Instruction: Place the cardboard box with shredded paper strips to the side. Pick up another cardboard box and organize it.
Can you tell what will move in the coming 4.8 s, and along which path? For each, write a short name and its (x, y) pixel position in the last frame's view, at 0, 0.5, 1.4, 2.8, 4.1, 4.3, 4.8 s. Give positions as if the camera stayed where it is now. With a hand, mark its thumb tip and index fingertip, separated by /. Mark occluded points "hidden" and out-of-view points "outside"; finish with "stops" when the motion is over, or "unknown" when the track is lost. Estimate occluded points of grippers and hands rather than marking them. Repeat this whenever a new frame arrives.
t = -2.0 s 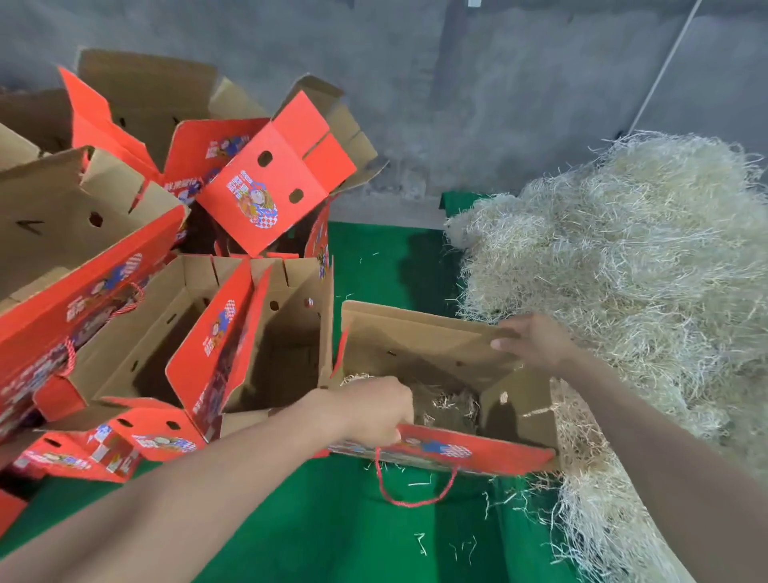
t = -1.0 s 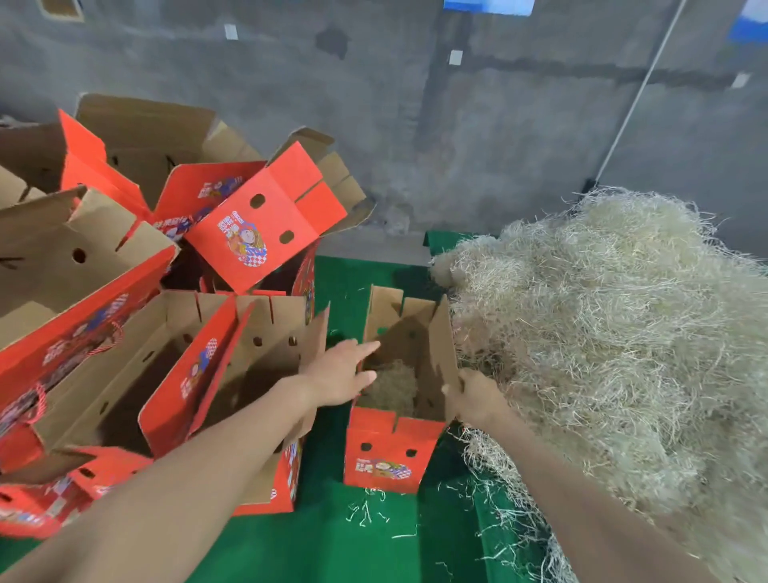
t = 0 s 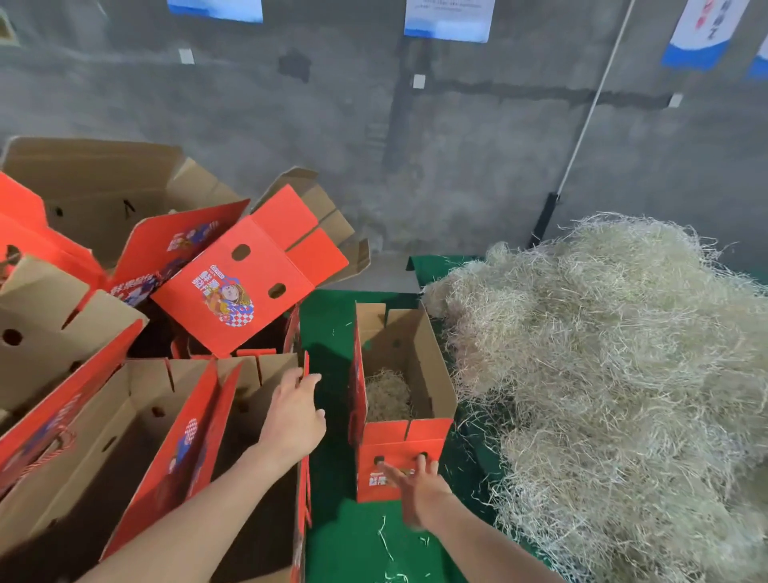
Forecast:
red cardboard fruit box: (398, 406) (395, 320) (409, 301) stops
red cardboard fruit box: (258, 262) (258, 262) (258, 262) (578, 458) outside outside outside
left hand: (320, 405)/(317, 370) (283, 379)/(285, 348) (290, 365)/(275, 338) (431, 396)/(399, 304) outside/(461, 515) (440, 582)/(427, 577) outside/(655, 541)
right hand: (422, 513)/(379, 456) (409, 375)/(384, 343) (379, 201)/(367, 215) (552, 223)/(554, 224) outside outside outside/(647, 578)

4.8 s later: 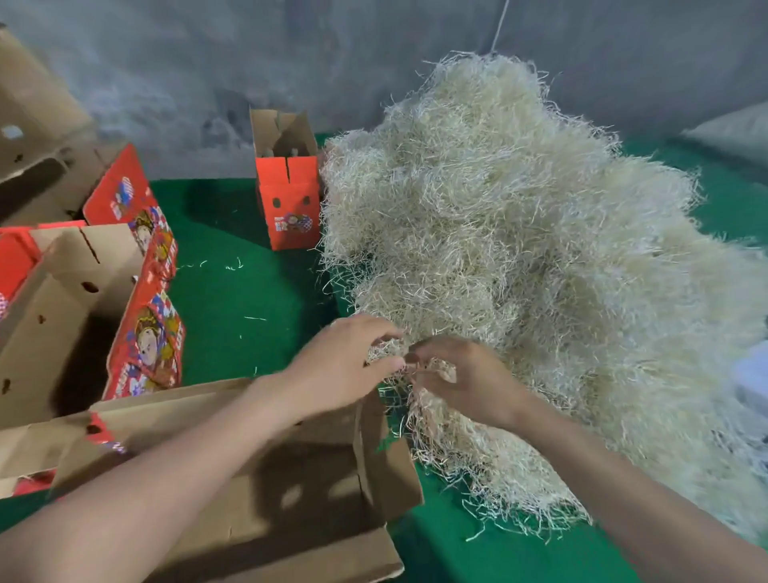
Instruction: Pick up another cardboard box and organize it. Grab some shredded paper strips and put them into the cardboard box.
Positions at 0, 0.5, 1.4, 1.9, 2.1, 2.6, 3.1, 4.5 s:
bunch of shredded paper strips: hidden (542, 309) (523, 279) (485, 162) (473, 174) (476, 191) (502, 205) (260, 255)
left hand: (405, 357)/(411, 326) (543, 316)/(512, 261) (511, 339)/(483, 285) (521, 214)/(520, 203) (513, 162)/(469, 178) (520, 142)/(504, 151) (522, 245)/(490, 239) (334, 313)/(319, 272)
right hand: (413, 372)/(400, 353) (603, 297)/(597, 254) (581, 250)/(583, 224) (541, 179)/(558, 112) (532, 226)/(540, 200) (569, 269)/(578, 223) (554, 198)/(553, 185) (316, 396)/(321, 223)

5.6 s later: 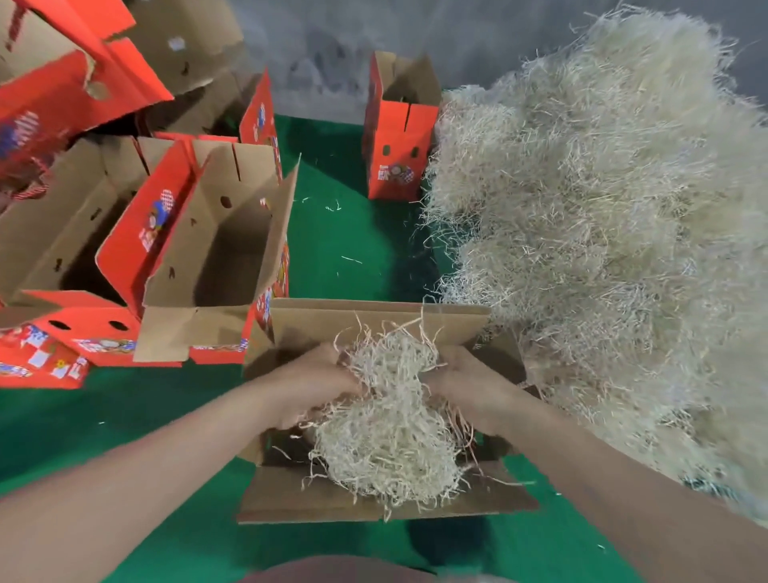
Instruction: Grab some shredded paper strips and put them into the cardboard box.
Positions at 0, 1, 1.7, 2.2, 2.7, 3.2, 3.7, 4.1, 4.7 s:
bunch of shredded paper strips: (388, 421) (382, 398) (413, 404) (391, 400) (400, 403) (376, 406) (387, 405) (406, 400) (392, 406)
left hand: (361, 395)/(350, 350) (346, 364)/(310, 338) (374, 402)/(358, 378) (328, 375)/(327, 364) (411, 384)/(397, 355) (326, 375)/(333, 366) (368, 383)/(374, 368) (382, 401)/(372, 378) (360, 381)/(348, 367)
right hand: (413, 391)/(407, 361) (448, 379)/(430, 373) (446, 413)/(434, 402) (461, 395)/(454, 369) (409, 408)/(398, 396) (436, 381)/(443, 379) (419, 413)/(436, 374) (419, 407)/(431, 370) (423, 409)/(447, 367)

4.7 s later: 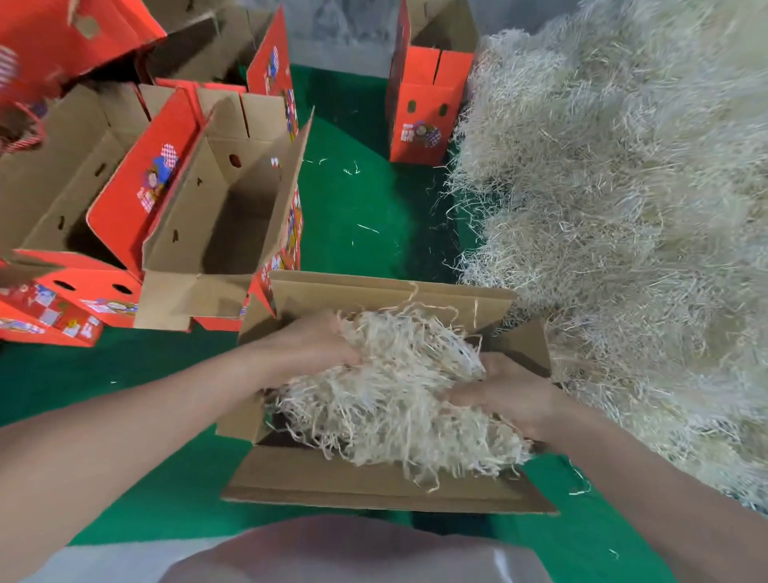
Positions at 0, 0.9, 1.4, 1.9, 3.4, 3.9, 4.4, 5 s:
red cardboard fruit box: (390, 397) (390, 397) (390, 397) (390, 397) (390, 397) (390, 397) (390, 397) (395, 379)
bunch of shredded paper strips: (398, 391) (382, 393) (382, 400) (382, 406) (380, 401) (379, 411) (383, 412) (379, 197)
left hand: (365, 362)/(353, 345) (333, 365)/(328, 376) unknown
right hand: (431, 397)/(462, 351) (411, 380)/(404, 383) unknown

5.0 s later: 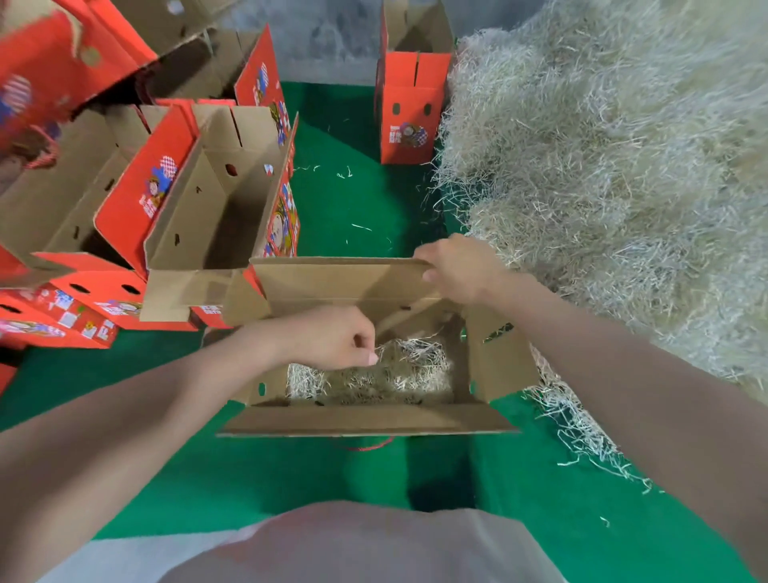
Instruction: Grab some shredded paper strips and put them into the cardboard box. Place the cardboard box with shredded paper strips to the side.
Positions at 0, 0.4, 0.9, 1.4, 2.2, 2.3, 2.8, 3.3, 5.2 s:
red cardboard fruit box: (372, 351) (389, 321) (405, 227) (354, 218) (335, 185) (331, 174) (323, 96) (338, 65) (344, 80)
red cardboard fruit box: (150, 26) (150, 26) (150, 26) (150, 26) (150, 26) (150, 26) (150, 26) (150, 26) (538, 63)
left hand: (379, 358)/(368, 364) (409, 370)/(411, 369) (395, 187)/(401, 202) (308, 216)/(289, 163) (274, 171)/(274, 170) (266, 163)/(272, 162) (246, 130)/(260, 126) (236, 135)/(252, 131) outside
right hand: (430, 268)/(424, 270) (442, 237)/(438, 243) (492, 190)/(489, 202) (385, 244)/(382, 172) (366, 197)/(366, 188) (363, 188)/(360, 176) (355, 95)/(353, 90) (332, 97)/(293, 70) unknown

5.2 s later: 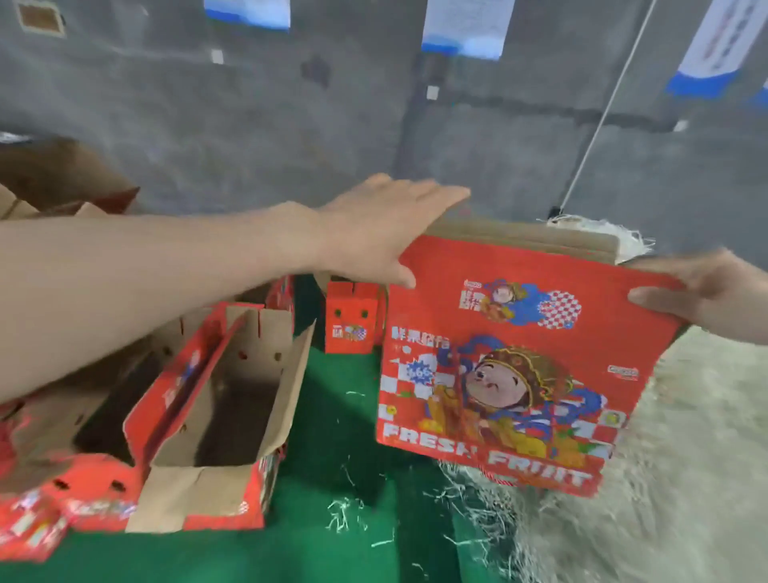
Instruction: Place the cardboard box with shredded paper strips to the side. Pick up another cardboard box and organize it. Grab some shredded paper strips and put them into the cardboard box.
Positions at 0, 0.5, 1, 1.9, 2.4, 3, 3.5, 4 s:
red cardboard fruit box: (516, 355) (433, 466) (359, 565) outside (365, 549) stops
bunch of shredded paper strips: hidden hidden hidden hidden (627, 537) (626, 466) (605, 439) (626, 402)

